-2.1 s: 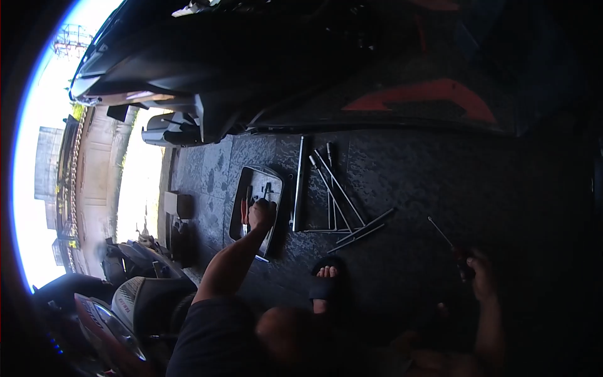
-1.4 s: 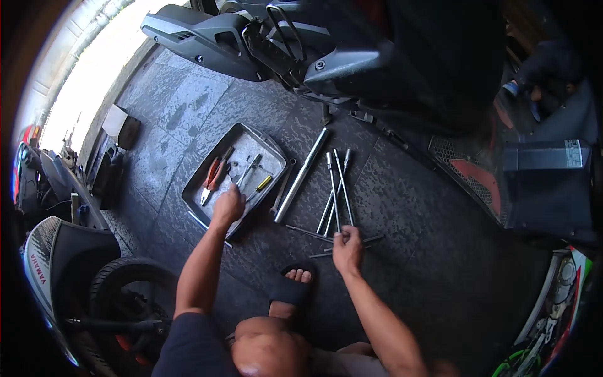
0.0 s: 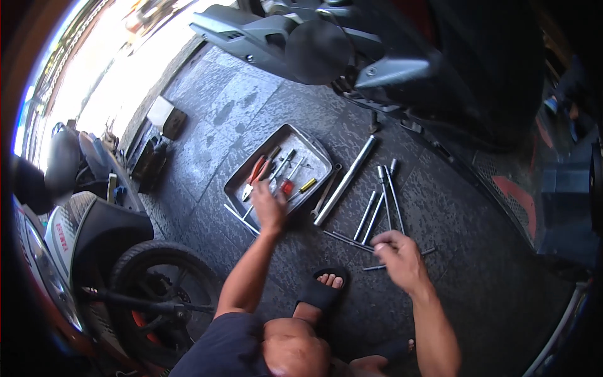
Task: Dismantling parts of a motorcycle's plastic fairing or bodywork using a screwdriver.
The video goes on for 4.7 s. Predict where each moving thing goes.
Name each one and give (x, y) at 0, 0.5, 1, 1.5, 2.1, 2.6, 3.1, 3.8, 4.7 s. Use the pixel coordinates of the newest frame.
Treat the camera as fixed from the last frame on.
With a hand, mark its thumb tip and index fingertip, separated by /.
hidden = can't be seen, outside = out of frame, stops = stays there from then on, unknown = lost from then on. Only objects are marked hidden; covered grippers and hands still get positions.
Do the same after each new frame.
steel T-handle socket wrench: (269, 182) (280, 175) (436, 259) (468, 264) (467, 252) (465, 251) (452, 250) (474, 252) (476, 245)
left hand: (278, 190)/(267, 180) (280, 189)/(274, 191) (445, 274)/(432, 277) (499, 224)/(502, 218) (500, 200)/(504, 201) (493, 202)/(499, 197) (487, 204)/(490, 204) (470, 315)/(485, 293) (429, 291)/(427, 295)
right hand: (380, 246)/(375, 244) outside/(384, 365) (412, 319)/(404, 305) (449, 307)/(446, 297) (458, 291)/(452, 282) (457, 290)/(450, 283) (435, 281)/(428, 275) (454, 287)/(443, 284) (482, 297)/(472, 299)

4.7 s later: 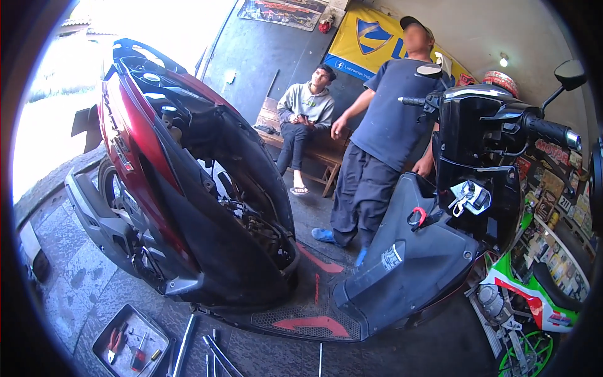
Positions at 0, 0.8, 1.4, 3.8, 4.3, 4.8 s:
steel T-handle socket wrench: (320, 363) (333, 351) (329, 352) (329, 351) hidden hidden

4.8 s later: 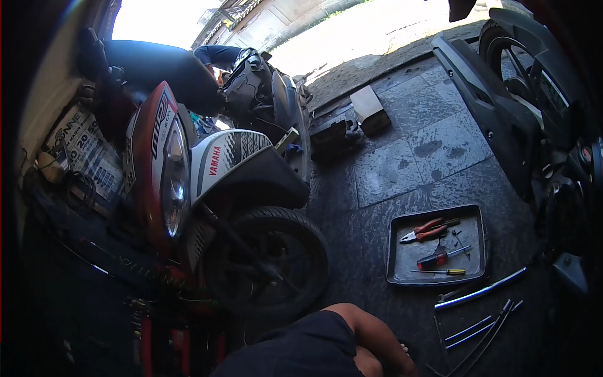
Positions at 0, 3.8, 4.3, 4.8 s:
left hand: outside (378, 342)/(379, 350) outside/(389, 376) outside

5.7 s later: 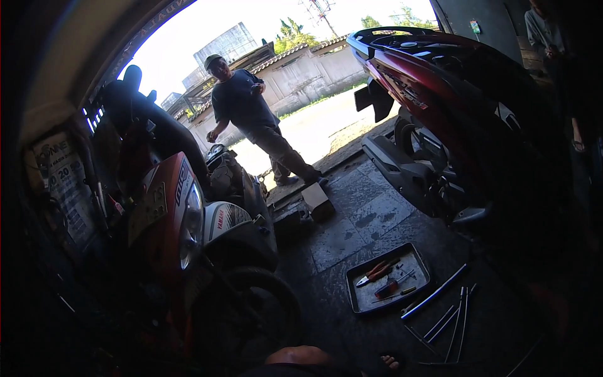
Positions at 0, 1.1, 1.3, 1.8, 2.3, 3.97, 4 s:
steel T-handle socket wrench: (524, 358) (520, 361) (523, 361) (516, 365) (519, 362) (513, 372) (514, 372)
left hand: outside outside outside outside outside (406, 364)/(412, 355) (398, 359)/(404, 352)

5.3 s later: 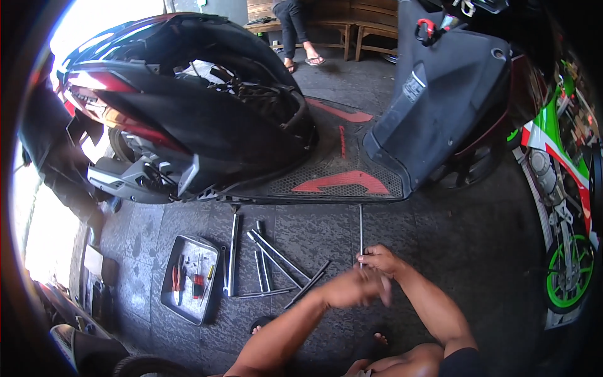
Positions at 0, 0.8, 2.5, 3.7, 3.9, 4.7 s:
steel T-handle socket wrench: (362, 245) (362, 249) (333, 250) (317, 268) stops
left hand: (383, 281)/(385, 290) (351, 194)/(358, 201) (239, 196)/(230, 185) (241, 193)/(228, 187) (241, 194)/(228, 188) (239, 198)/(228, 192)
right hand: (360, 255)/(358, 259) (362, 260)/(358, 262) (346, 277)/(347, 276) (322, 207)/(317, 210) (320, 199)/(316, 204) (302, 213)/(300, 214)

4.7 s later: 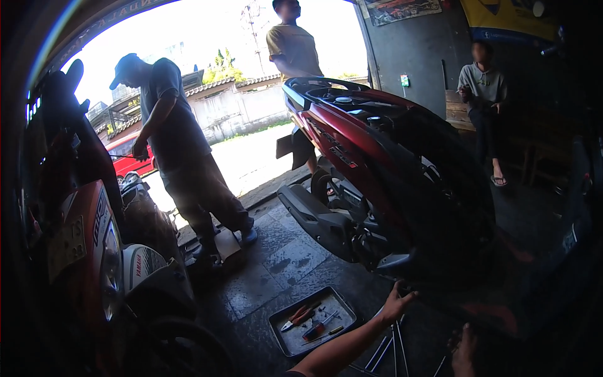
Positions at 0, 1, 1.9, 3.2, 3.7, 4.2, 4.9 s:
red-handled screwdriver: (318, 329) (318, 329) (318, 329) (318, 329) (327, 325) (343, 340) (514, 326)
left hand: (417, 291)/(406, 281) (391, 284)/(388, 274) (409, 286)/(408, 282) (410, 295)/(402, 282) (329, 339)/(325, 332) (347, 345)/(338, 344) (469, 317)/(476, 303)
right hand: (451, 325)/(448, 326) outside outside (468, 346)/(468, 346) outside outside/(412, 361) (520, 313)/(522, 309)

